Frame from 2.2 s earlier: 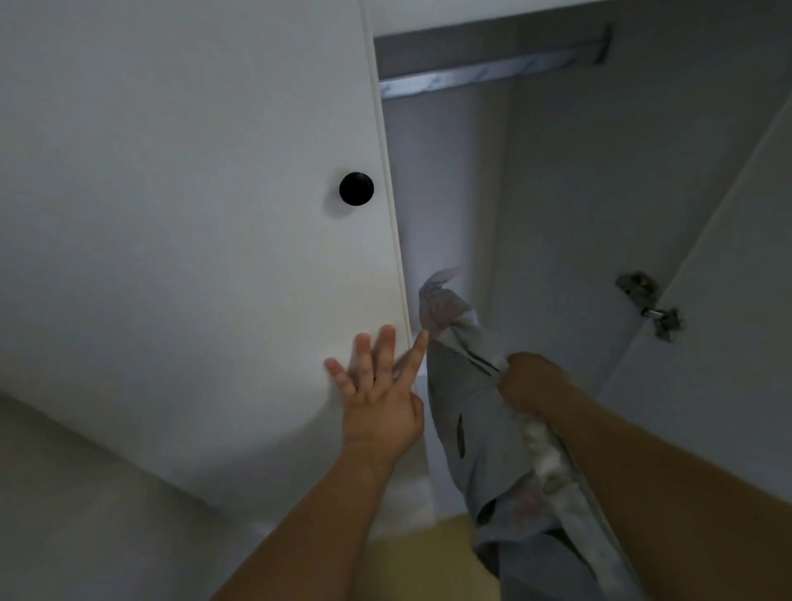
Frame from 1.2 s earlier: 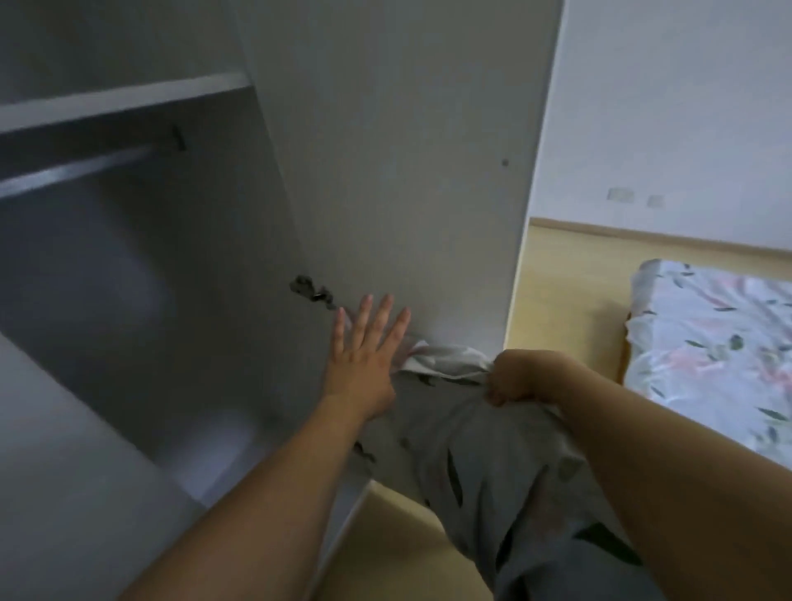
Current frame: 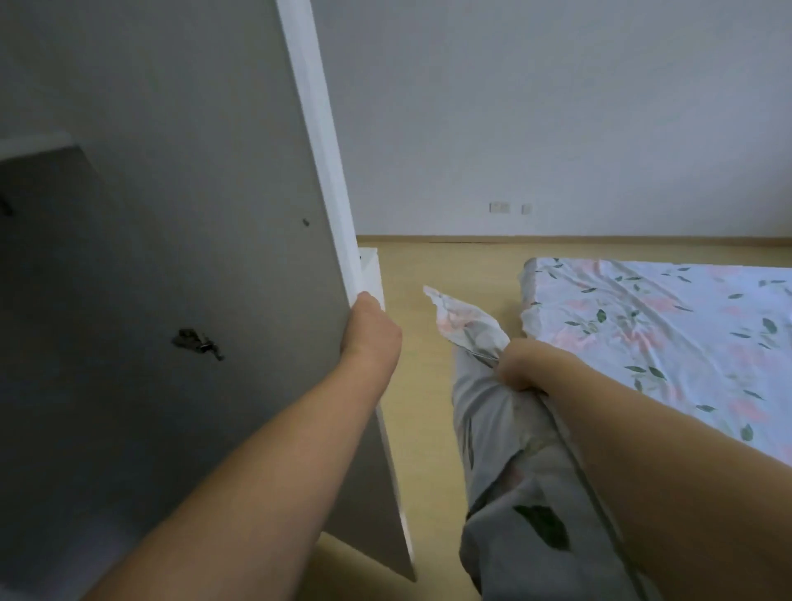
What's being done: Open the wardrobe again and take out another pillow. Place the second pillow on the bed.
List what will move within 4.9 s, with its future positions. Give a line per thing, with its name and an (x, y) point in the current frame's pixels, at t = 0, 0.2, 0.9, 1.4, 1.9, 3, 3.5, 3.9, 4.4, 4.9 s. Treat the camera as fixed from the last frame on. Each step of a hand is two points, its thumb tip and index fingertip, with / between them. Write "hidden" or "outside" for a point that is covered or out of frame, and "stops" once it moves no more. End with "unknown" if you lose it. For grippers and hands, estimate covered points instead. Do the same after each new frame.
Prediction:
floral pillow: (532, 483) (487, 483) (319, 555) (275, 588) outside (426, 416) (511, 343) (550, 308) (564, 266) (527, 213)
white wardrobe door with black knob: (260, 273) (254, 296) (49, 371) (50, 374) (44, 388) (166, 379) hidden hidden hidden hidden
left hand: (373, 346)/(374, 343) (329, 406)/(331, 369) (56, 544)/(77, 458) (13, 577)/(17, 470) (95, 518)/(75, 456) (377, 374)/(377, 379) (480, 299)/(481, 306) (548, 274)/(547, 278) (565, 240)/(563, 242) (519, 197)/(520, 200)
right hand: (504, 370)/(512, 362) (463, 390)/(466, 382) (278, 490)/(283, 463) (234, 532)/(238, 504) (244, 526)/(248, 510) (442, 367)/(437, 369) (532, 319)/(528, 320) (585, 307)/(579, 297) (598, 264)/(592, 259) (548, 205)/(545, 202)

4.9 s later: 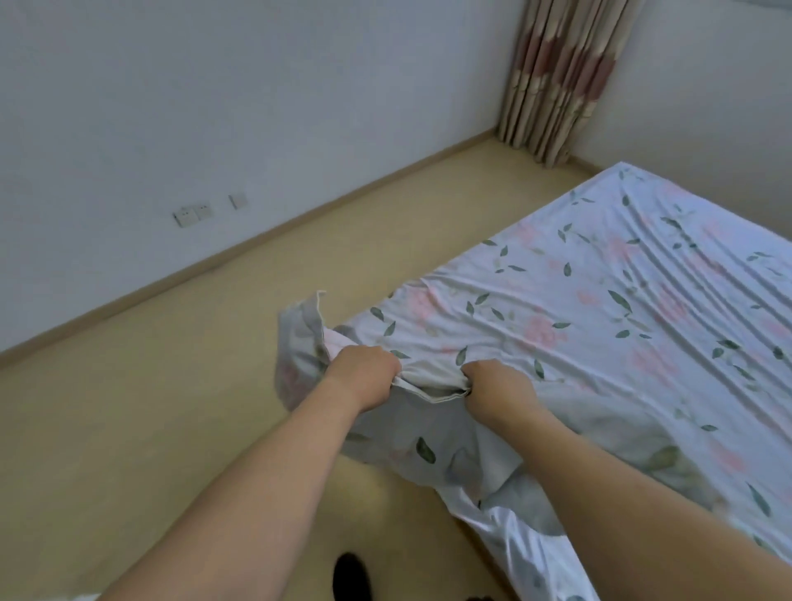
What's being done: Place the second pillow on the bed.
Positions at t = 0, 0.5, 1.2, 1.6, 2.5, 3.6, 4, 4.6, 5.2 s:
floral pillow: (452, 446) (334, 273) (278, 142) (313, 115) (407, 59) (521, 40) (552, 33) (614, 37) (665, 42)
left hand: (375, 375)/(381, 383) (286, 233)/(291, 239) (257, 113)/(256, 115) (305, 88)/(303, 91) (403, 43)/(401, 44) (517, 28)/(517, 31) (551, 22)/(551, 26) (618, 30)/(617, 30) (691, 35)/(687, 35)
right hand: (480, 390)/(476, 392) (357, 248)/(351, 248) (302, 128)/(297, 130) (337, 105)/(333, 107) (424, 53)/(422, 55) (538, 37)/(536, 34) (568, 31)/(566, 29) (629, 38)/(627, 34) (677, 44)/(677, 44)

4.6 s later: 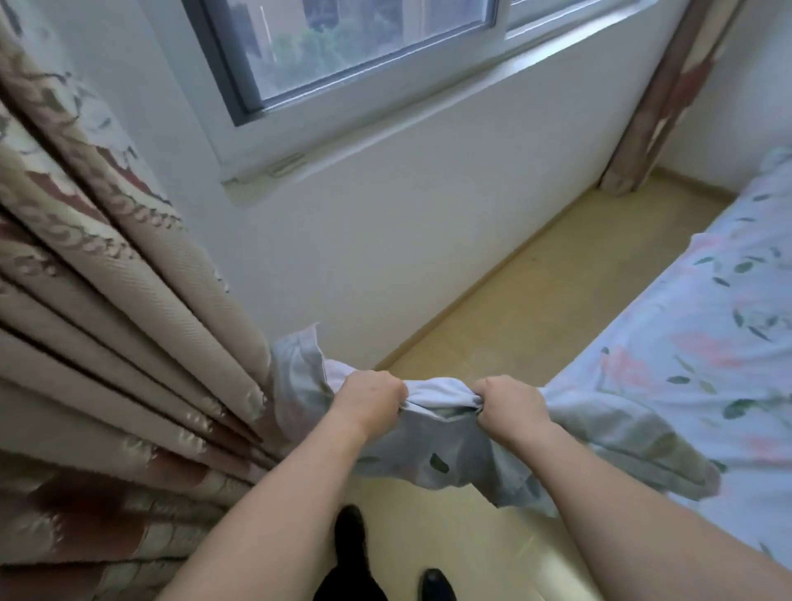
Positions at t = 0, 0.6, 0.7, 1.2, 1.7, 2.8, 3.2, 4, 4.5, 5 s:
floral pillow: (458, 444) (492, 312) (506, 299) (581, 214) (616, 148) (732, 100) (773, 78) outside outside outside
left hand: (385, 402)/(389, 410) (469, 253)/(468, 260) (484, 244)/(483, 250) (556, 172)/(555, 177) (600, 117)/(597, 119) (729, 80)/(720, 82) (773, 66)/(768, 58) outside outside outside
right hand: (493, 405)/(491, 412) (540, 303)/(530, 300) (551, 294)/(541, 290) (619, 210)/(613, 205) (652, 142)/(641, 141) (772, 93)/(762, 97) outside outside outside outside

